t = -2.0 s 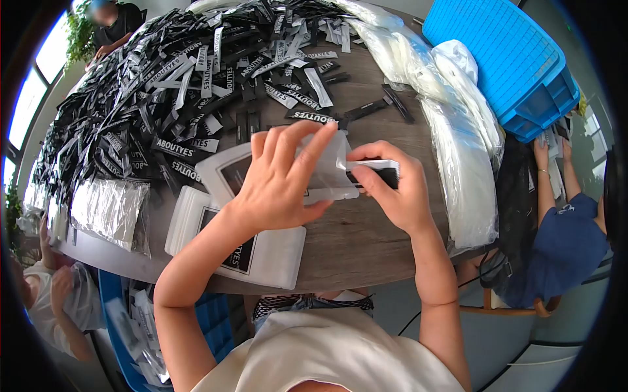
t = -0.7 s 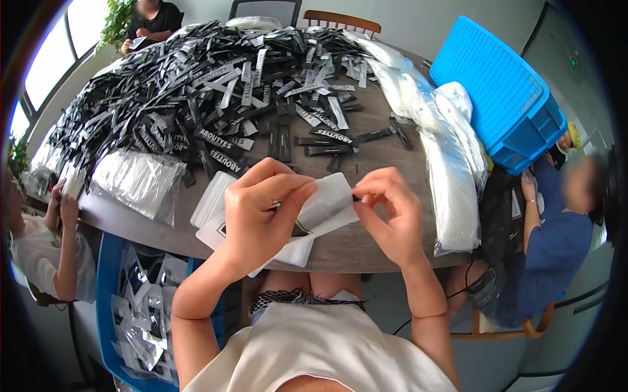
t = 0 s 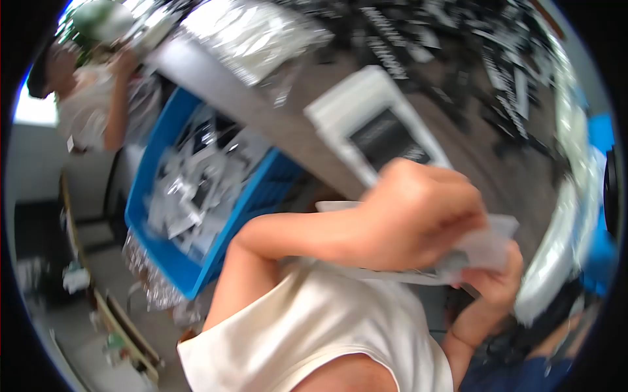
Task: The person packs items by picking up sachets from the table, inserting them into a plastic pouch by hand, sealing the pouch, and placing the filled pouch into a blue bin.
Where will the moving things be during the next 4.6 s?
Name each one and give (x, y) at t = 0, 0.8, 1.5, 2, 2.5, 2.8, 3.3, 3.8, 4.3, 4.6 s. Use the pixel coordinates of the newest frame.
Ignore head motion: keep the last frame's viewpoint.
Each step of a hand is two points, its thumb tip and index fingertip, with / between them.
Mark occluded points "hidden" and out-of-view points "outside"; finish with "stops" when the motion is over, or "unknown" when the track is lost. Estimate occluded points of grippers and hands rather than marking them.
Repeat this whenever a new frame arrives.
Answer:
frosted pouch with black label: (432, 263) (450, 260) hidden hidden hidden hidden hidden hidden hidden hidden
frosted pouch with black label: (388, 139) (388, 139) (388, 139) (388, 139) (388, 139) (388, 139) (436, 152) (450, 182) (457, 187) (465, 194)
bunch of black and white sachets: hidden hidden hidden (513, 88) (517, 118) (547, 152) (569, 205) (569, 201) (554, 222) (548, 199)
left hand: (469, 223)/(472, 216) (453, 244)/(452, 242) (235, 164)/(227, 113) (439, 211)/(456, 166) (480, 214)/(489, 191) (497, 216)/(506, 184) (491, 211)/(495, 174) (496, 195)/(483, 199) (498, 193)/(485, 196) (506, 185)/(492, 189)
right hand: (465, 273)/(465, 250) (463, 250)/(463, 248) (448, 192)/(458, 165) (513, 101)/(518, 93) (517, 134)/(522, 128) (542, 159)/(547, 164) (564, 195)/(565, 188) (565, 193)/(559, 198) (570, 198)/(552, 216) (549, 180)/(536, 202)

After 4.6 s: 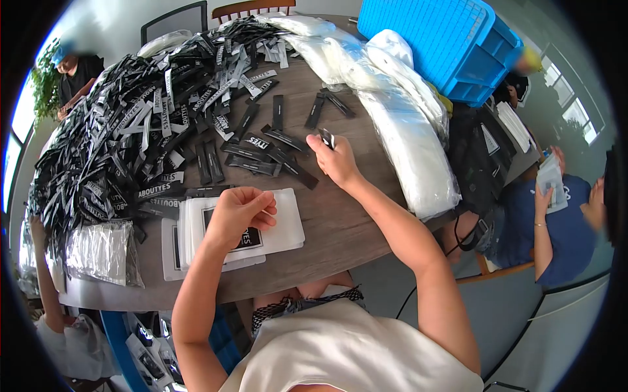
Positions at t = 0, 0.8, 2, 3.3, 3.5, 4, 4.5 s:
frosted pouch with black label: (253, 232) (232, 225) (247, 171) (255, 206) (257, 205) (258, 222) (268, 213)
bunch of black and white sachets: (328, 143) (327, 171) (309, 173) (274, 184) hidden hidden hidden
left hand: (271, 192)/(271, 203) (283, 211)/(267, 200) (295, 213)/(274, 169) (282, 214)/(247, 147) (281, 212)/(242, 147) (242, 185)/(244, 186) (242, 184)/(244, 183)
right hand: (310, 135)/(324, 157) (301, 160)/(318, 173) (291, 180)/(300, 173) (286, 178)/(289, 163) (276, 197)/(268, 181) (287, 190)/(277, 179) (288, 189)/(283, 182)

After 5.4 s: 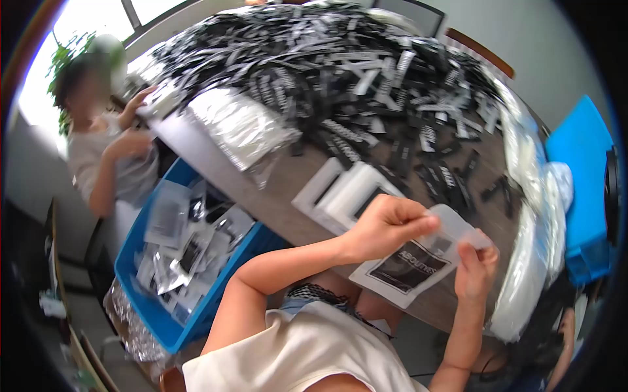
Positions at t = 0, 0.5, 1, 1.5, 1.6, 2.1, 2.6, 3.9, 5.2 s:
frosted pouch with black label: (417, 260) (180, 231) hidden hidden hidden hidden hidden hidden hidden
frosted pouch with black label: hidden (390, 222) (390, 222) (390, 222) (390, 222) (390, 222) (390, 222) (390, 228) (407, 224)
bunch of black and white sachets: hidden hidden hidden hidden hidden (446, 117) (471, 211) (483, 247) (461, 279)
left hand: (435, 221)/(420, 236) (183, 196)/(176, 201) (373, 180)/(386, 168) (379, 205)/(393, 200) (378, 207)/(392, 201) (380, 205)/(392, 201) (382, 187)/(387, 185) (435, 240)/(428, 219) (425, 289)/(471, 243)
right hand: (463, 242)/(464, 249) (446, 241)/(445, 251) (446, 138)/(459, 127) (430, 91)/(446, 84) (432, 86)/(444, 83) (442, 117)/(444, 111) (464, 207)/(476, 196) (472, 229)/(472, 254) (444, 273)/(456, 266)

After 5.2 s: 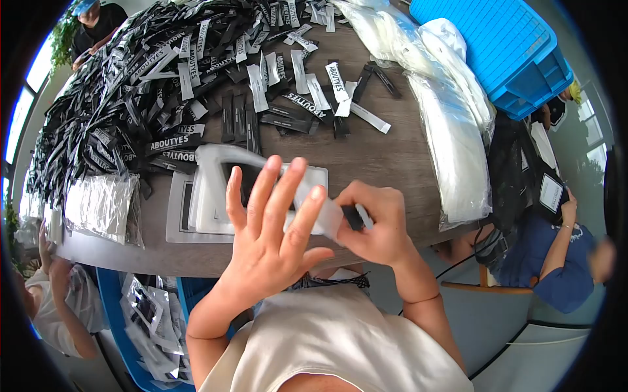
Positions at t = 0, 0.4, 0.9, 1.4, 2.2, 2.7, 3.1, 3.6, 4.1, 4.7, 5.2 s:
frosted pouch with black label: (265, 191) (276, 223) (274, 227) (269, 224) (267, 223) (272, 227) (270, 228) (281, 250) (280, 249) (295, 255) (268, 280)
bunch of black and white sachets: (357, 217) (383, 221) (369, 227) (373, 212) (368, 218) (338, 236) (349, 233) (333, 209) (292, 245) hidden hidden
left hand: (324, 249)/(323, 183) (320, 249)/(295, 161) (318, 253)/(286, 164) (306, 245)/(270, 161) (306, 248)/(258, 165) (317, 252)/(262, 161) (312, 249)/(264, 165) (283, 206)/(283, 205) (273, 206)/(273, 203) (287, 242)/(279, 238) (240, 266)/(237, 264)
right hand: (332, 222)/(339, 208) (400, 225)/(407, 220) (367, 227)/(375, 217) (383, 210)/(390, 198) (372, 218)/(383, 206) (344, 268)/(363, 251) (346, 235)/(354, 221) (334, 206)/(353, 182) (309, 243)/(308, 227) (308, 247)/(308, 237) (289, 268)/(306, 259)

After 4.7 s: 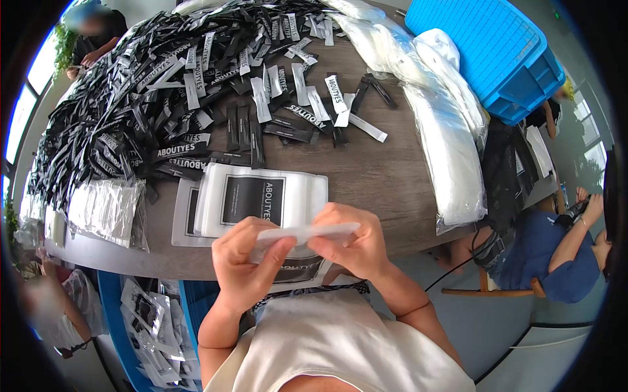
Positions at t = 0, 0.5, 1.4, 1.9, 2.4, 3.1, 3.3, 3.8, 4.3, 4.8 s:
frosted pouch with black label: (298, 257) (272, 283) hidden hidden hidden hidden hidden hidden hidden hidden
frosted pouch with black label: (263, 202) (263, 202) (263, 202) (259, 203) (271, 194) (272, 196) (271, 194) (267, 172) (273, 227) (266, 245)
bunch of black and white sachets: hidden hidden (311, 95) (368, 156) (345, 178) (356, 235) (347, 236) (361, 211) (396, 225) (352, 212)
left hand: (292, 241)/(284, 237) (247, 265)/(243, 263) (184, 234)/(186, 225) (333, 212)/(303, 183) (287, 183)/(287, 194) (338, 226)/(323, 220) (333, 233)/(324, 227) (325, 257)/(318, 247) (317, 255)/(288, 173) (328, 255)/(302, 176)
right hand: (311, 246)/(311, 237) (294, 265)/(309, 258) (316, 103)/(318, 96) (358, 126)/(365, 148) (328, 177)/(341, 186) (327, 240)/(326, 199) (329, 250)/(317, 204) (335, 212)/(340, 198) (401, 216)/(402, 210) (327, 215)/(342, 193)

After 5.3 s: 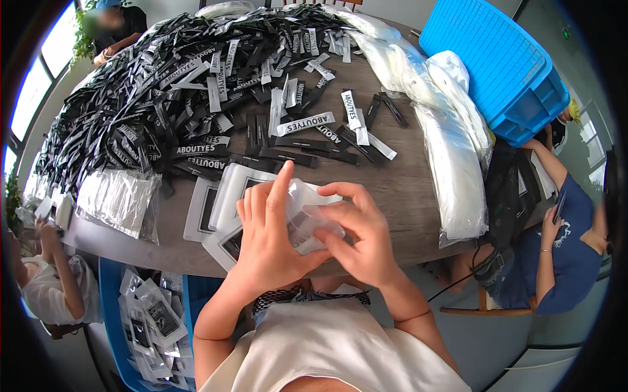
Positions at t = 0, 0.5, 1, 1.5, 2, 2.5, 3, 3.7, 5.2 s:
frosted pouch with black label: (285, 227) (283, 243) (302, 258) (162, 295) hidden hidden hidden hidden hidden
frosted pouch with black label: (265, 191) (265, 191) (265, 191) (265, 191) (265, 191) (265, 191) (274, 215) (288, 199) (300, 232)
bunch of black and white sachets: hidden hidden hidden (359, 113) (358, 96) (345, 172) (390, 192) (330, 229) (374, 214)
left hand: (323, 243)/(283, 164) (267, 217)/(267, 218) (296, 242)/(289, 238) (141, 266)/(143, 274) (143, 275)/(142, 276) (347, 231)/(331, 191) (332, 224)/(314, 199) (325, 209)/(312, 219) (343, 255)/(335, 175)
right hand: (322, 229)/(316, 209) (310, 227)/(309, 211) (304, 247)/(304, 239) (351, 175)/(356, 177) (362, 104)/(363, 100) (348, 183)/(353, 168) (380, 162)/(383, 186) (318, 235)/(341, 183) (344, 218)/(376, 180)

